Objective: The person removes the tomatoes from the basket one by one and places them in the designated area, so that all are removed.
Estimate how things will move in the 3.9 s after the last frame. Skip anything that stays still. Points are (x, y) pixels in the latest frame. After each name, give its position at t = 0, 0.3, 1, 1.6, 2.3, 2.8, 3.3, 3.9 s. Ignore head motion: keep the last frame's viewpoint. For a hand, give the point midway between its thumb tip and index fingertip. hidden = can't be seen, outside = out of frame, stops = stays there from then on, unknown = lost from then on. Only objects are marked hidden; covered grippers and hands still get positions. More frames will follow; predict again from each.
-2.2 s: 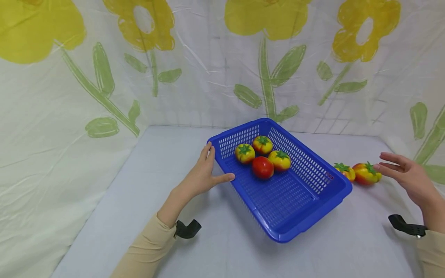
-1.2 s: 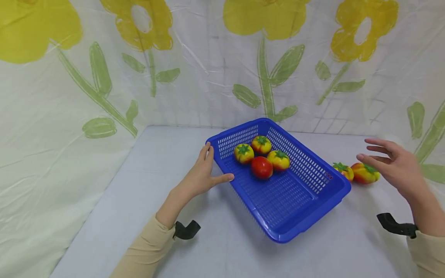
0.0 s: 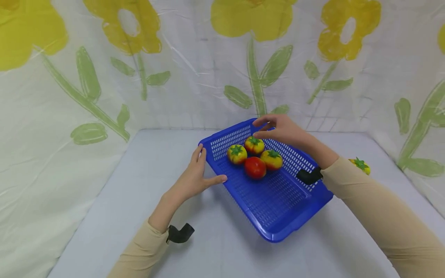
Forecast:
yellow-red tomato with green stem: (237, 154) (237, 154) (237, 154) (234, 156) (230, 160) (231, 158) (232, 153) (233, 146)
right hand: (251, 132) (247, 134) (237, 144) (233, 152) (226, 159) (227, 157) (228, 151) (230, 145)

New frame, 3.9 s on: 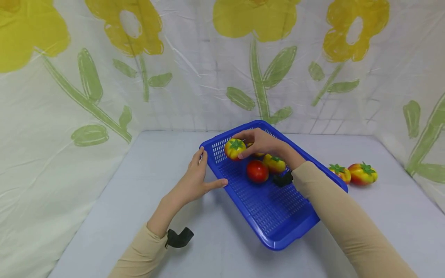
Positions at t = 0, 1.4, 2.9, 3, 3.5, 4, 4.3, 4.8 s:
yellow-red tomato with green stem: (235, 149) (243, 140) (277, 143) (279, 146) (288, 157) (294, 161) (303, 159) (328, 158)
right hand: (232, 148) (240, 137) (277, 141) (279, 143) (288, 154) (294, 159) (303, 156) (330, 156)

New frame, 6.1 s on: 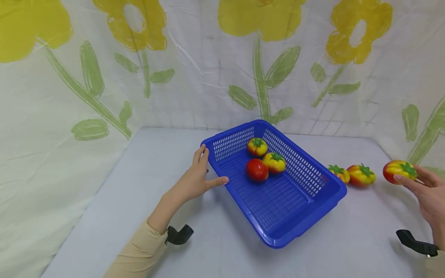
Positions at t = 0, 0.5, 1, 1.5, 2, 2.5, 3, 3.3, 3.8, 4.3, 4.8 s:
yellow-red tomato with green stem: (399, 172) (393, 175) (389, 176) (388, 175) (386, 176) stops
right hand: (401, 168) (397, 171) (395, 173) (394, 172) (391, 172) (390, 173) (391, 173) (391, 172) (396, 169) (397, 164) (399, 157)

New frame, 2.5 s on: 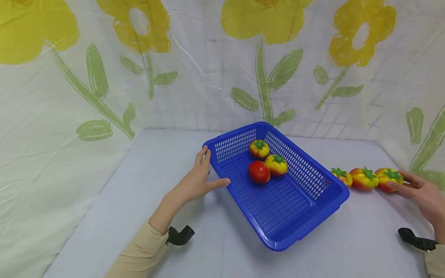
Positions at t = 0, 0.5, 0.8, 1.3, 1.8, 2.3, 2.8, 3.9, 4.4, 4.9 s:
right hand: (394, 176) (395, 177) (395, 176) (400, 173) (401, 167) (403, 161) (375, 144) (264, 130) (254, 135) (256, 143)

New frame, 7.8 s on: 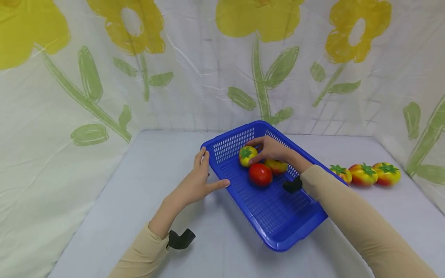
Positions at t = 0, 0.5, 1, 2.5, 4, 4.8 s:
yellow-red tomato with green stem: (248, 156) (249, 157) (249, 154) (249, 147) (267, 146) (314, 155)
right hand: (244, 154) (244, 156) (243, 153) (244, 146) (264, 143) (313, 151)

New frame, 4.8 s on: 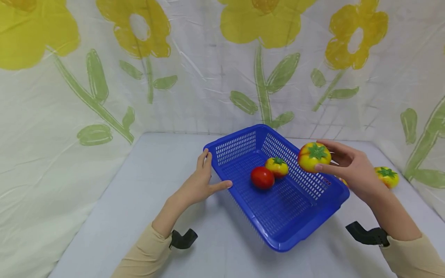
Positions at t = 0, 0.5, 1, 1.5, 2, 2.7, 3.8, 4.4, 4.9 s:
yellow-red tomato with green stem: (314, 158) (343, 168) (372, 176) (368, 190) (359, 200) (355, 203) stops
right hand: (314, 154) (344, 163) (374, 173) (373, 187) (360, 196) (354, 199) stops

